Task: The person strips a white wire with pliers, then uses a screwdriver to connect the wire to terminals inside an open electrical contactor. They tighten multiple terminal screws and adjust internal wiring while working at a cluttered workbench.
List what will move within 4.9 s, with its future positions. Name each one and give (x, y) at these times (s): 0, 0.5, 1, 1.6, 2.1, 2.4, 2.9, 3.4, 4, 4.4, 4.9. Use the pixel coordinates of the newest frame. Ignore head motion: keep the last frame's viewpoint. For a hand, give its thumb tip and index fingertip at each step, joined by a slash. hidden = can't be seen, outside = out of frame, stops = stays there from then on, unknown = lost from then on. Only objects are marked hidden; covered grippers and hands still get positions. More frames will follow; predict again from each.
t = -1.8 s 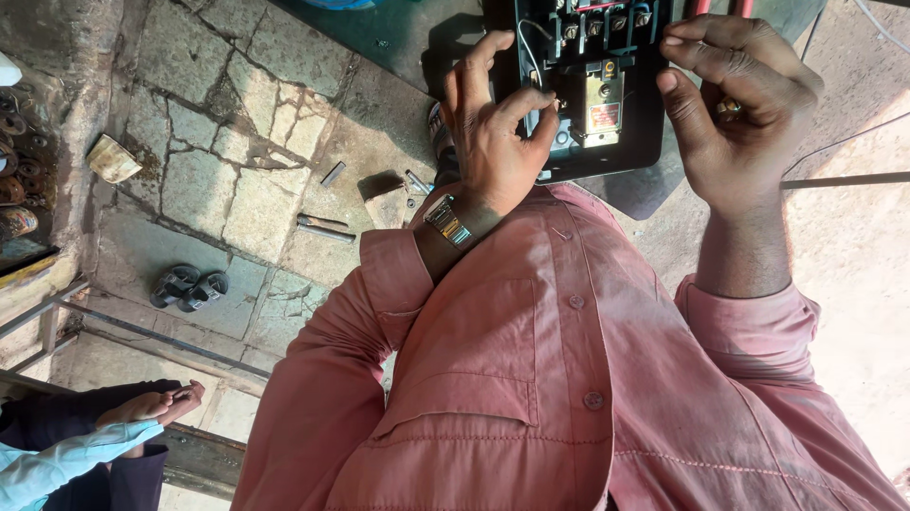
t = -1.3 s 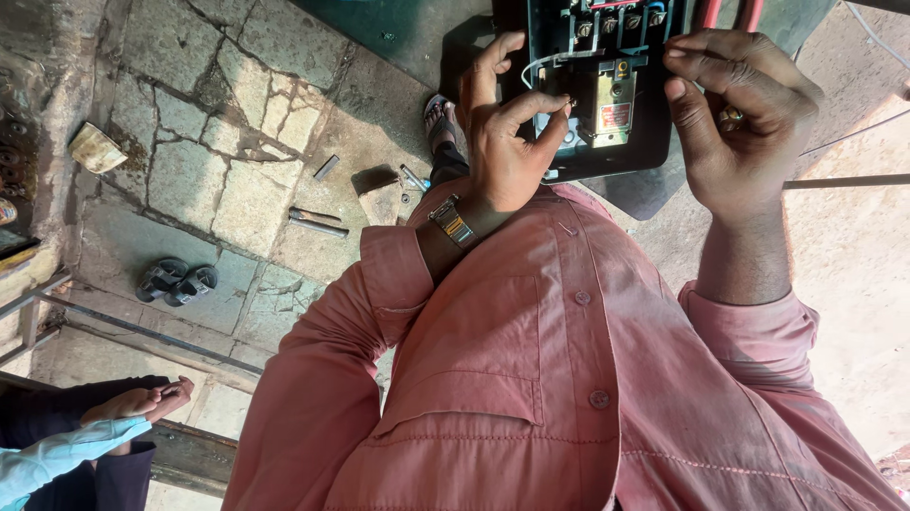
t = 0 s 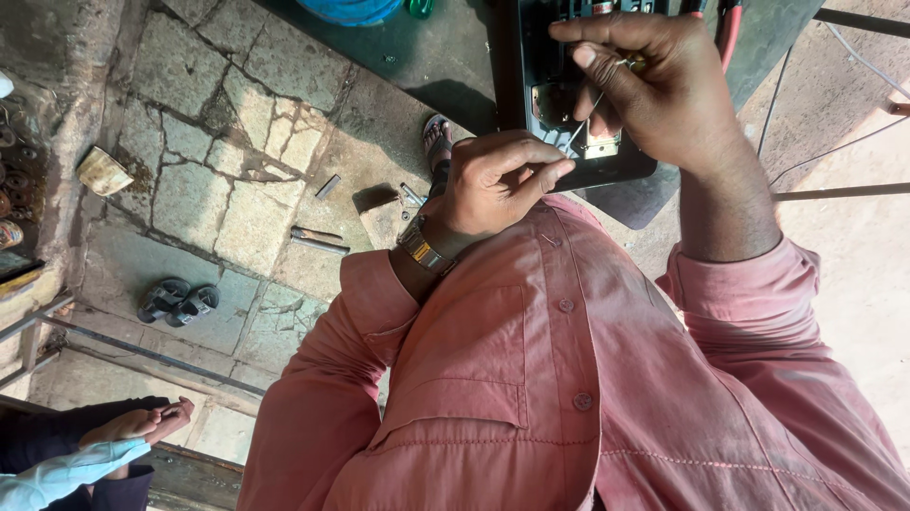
thin white wire: (586, 119) (559, 81) (554, 87) (547, 73) (545, 68) (546, 65) (545, 67) (545, 68) (552, 71) (541, 73) (544, 86)
yellow-handled screwdriver: (634, 61) hidden hidden hidden (694, 79) (693, 88) (696, 93) (693, 100) (685, 111) (716, 112) (621, 104)
left hand: (569, 164)/(566, 155) (558, 126)/(558, 113) (547, 134)/(547, 124) (549, 127)/(549, 118) (551, 123)/(553, 121) (552, 121)/(549, 119) (554, 126)/(551, 121) (557, 130)/(551, 124) (562, 128)/(548, 128) (554, 124)/(553, 123) (545, 133)/(547, 114)
right hand: (578, 51)/(557, 34) (573, 40)/(582, 8) (578, 66)/(574, 47) (612, 35)/(615, 23) (655, 61)/(650, 41) (650, 67)/(635, 39) (653, 68)/(639, 42) (647, 72)/(632, 50) (634, 91)/(627, 69) (701, 106)/(694, 80) (638, 78)/(645, 70)

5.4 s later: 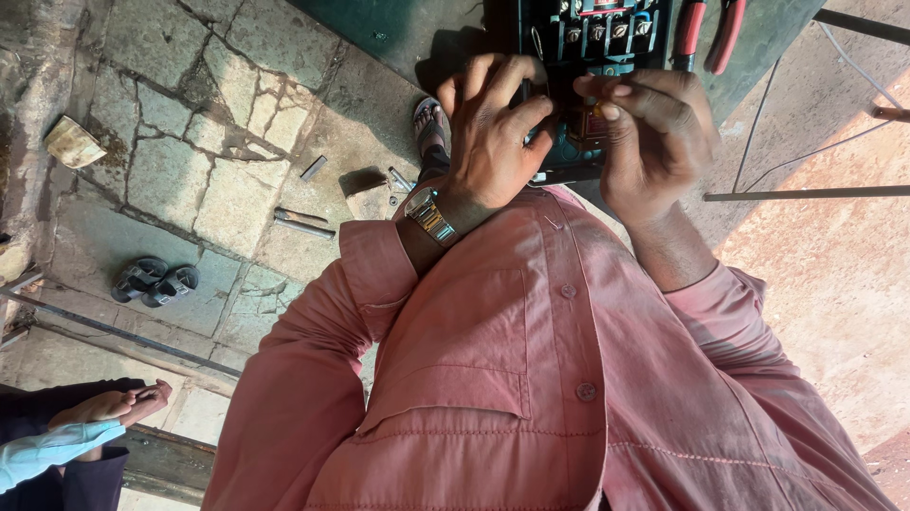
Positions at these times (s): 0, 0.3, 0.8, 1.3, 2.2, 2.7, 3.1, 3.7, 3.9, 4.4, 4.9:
thin white wire: (537, 45) (547, 48) (554, 56) stops
right hand: (601, 76)/(612, 68) (575, 87)/(601, 66) (591, 101)/(620, 70) (622, 111)/(607, 84) (610, 125)/(605, 107) (609, 136)/(608, 98) (604, 129)/(621, 103) (613, 124)/(611, 81) (614, 121)/(606, 84) (610, 121)/(617, 86) (613, 119)/(632, 93)

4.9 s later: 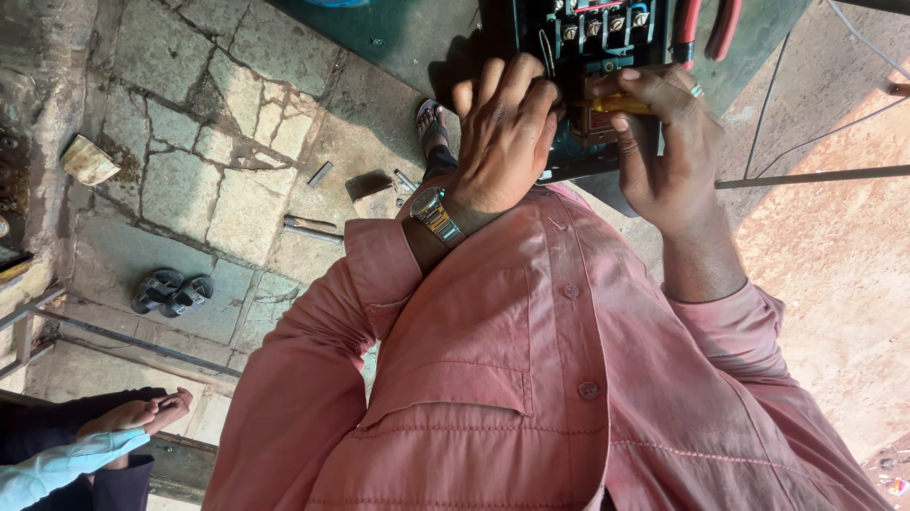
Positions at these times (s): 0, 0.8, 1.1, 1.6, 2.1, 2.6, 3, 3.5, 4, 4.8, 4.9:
thin white wire: (546, 50) (546, 53) (546, 53) (546, 53) (544, 48) (545, 47) (546, 51) (560, 98) (561, 102) (547, 104) (545, 104)
yellow-handled screwdriver: (614, 104) (603, 109) (604, 111) (606, 112) (598, 112) (602, 109) (740, 107) (668, 118) (626, 90) (631, 47) (630, 45)
left hand: (555, 117)/(552, 99) (561, 117)/(552, 99) (560, 118)/(552, 95) (554, 122)/(550, 98) (548, 123)/(549, 91) (545, 125)/(550, 90) (567, 130)/(562, 95) (554, 71)/(561, 44) (555, 55)/(559, 41) stops
right hand: (613, 109)/(630, 81) (610, 114)/(624, 101) (608, 115)/(621, 101) (611, 123)/(609, 93) (604, 121)/(608, 106) (604, 115)/(610, 101) (789, 103)/(794, 56) (640, 106)/(644, 86) (583, 83)/(588, 68) (580, 37)/(594, 33) (577, 37)/(589, 32)

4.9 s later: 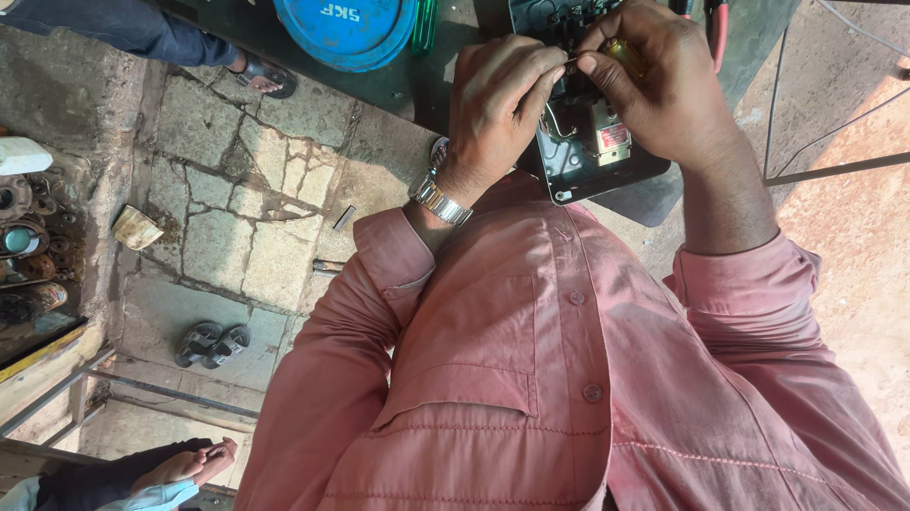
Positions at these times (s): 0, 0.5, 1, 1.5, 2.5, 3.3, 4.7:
thin white wire: (552, 116) (552, 121) (552, 120) (555, 109) (569, 109) (576, 111) (545, 85)
yellow-handled screwdriver: (624, 55) (624, 57) (615, 55) (612, 24) (730, 96) (700, 140) (704, 133)
left hand: (561, 69)/(559, 57) (558, 66)/(556, 54) (560, 73)/(559, 63) (560, 73)/(559, 62) (559, 79)/(575, 64) (569, 71)/(573, 62) (576, 155)/(567, 118)
right hand: (574, 54)/(585, 48) (581, 70)/(593, 58) (575, 66)/(583, 71) (563, 58)/(566, 46) (681, 102)/(692, 110) (688, 143)/(672, 127) (578, 134)/(581, 138)

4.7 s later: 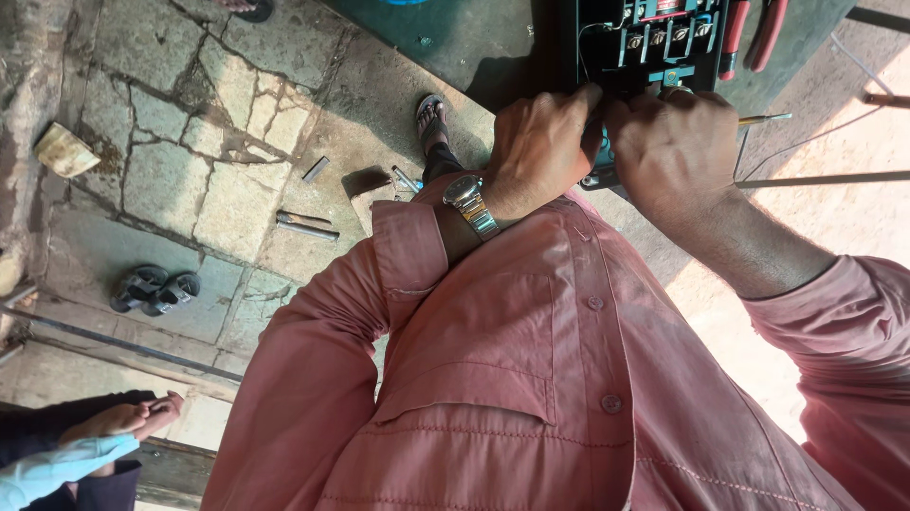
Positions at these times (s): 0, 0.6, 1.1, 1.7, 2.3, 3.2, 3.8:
thin white wire: (582, 51) (575, 47) (573, 43) (570, 43) (583, 74) (598, 68) (597, 78)
yellow-handled screwdriver: (749, 121) (746, 116) (746, 113) (742, 110) (732, 113) (738, 117) (756, 127)
left hand: (599, 132)/(595, 92) (572, 126)/(579, 116) (578, 125)/(579, 97) (570, 116)/(576, 105) (585, 4)/outside (594, 20)/(584, 19) (606, 20)/(597, 16)
right hand: (615, 108)/(617, 114) (621, 112)/(625, 120) (618, 111)/(621, 115) (618, 111)/(622, 112) (611, 118)/(616, 116) (624, 104)/(628, 109) (626, 110)/(634, 95)

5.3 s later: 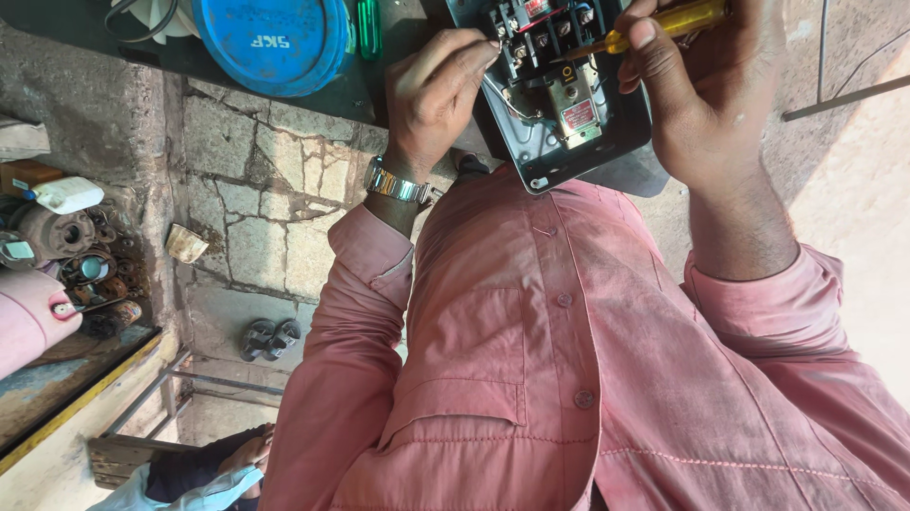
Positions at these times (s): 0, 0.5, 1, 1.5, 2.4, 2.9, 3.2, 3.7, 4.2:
yellow-handled screwdriver: (657, 28) (662, 25) (582, 1) (538, 16) (507, 20) (498, 29) (504, 31) (514, 33) (516, 19)
right hand: (646, 40)/outside (641, 33)/outside (566, 14)/outside (516, 26)/(534, 0) (502, 36)/(514, 1) (502, 46)/(498, 10) (519, 54)/(518, 18) (524, 51)/(528, 21) (526, 30)/(533, 7)

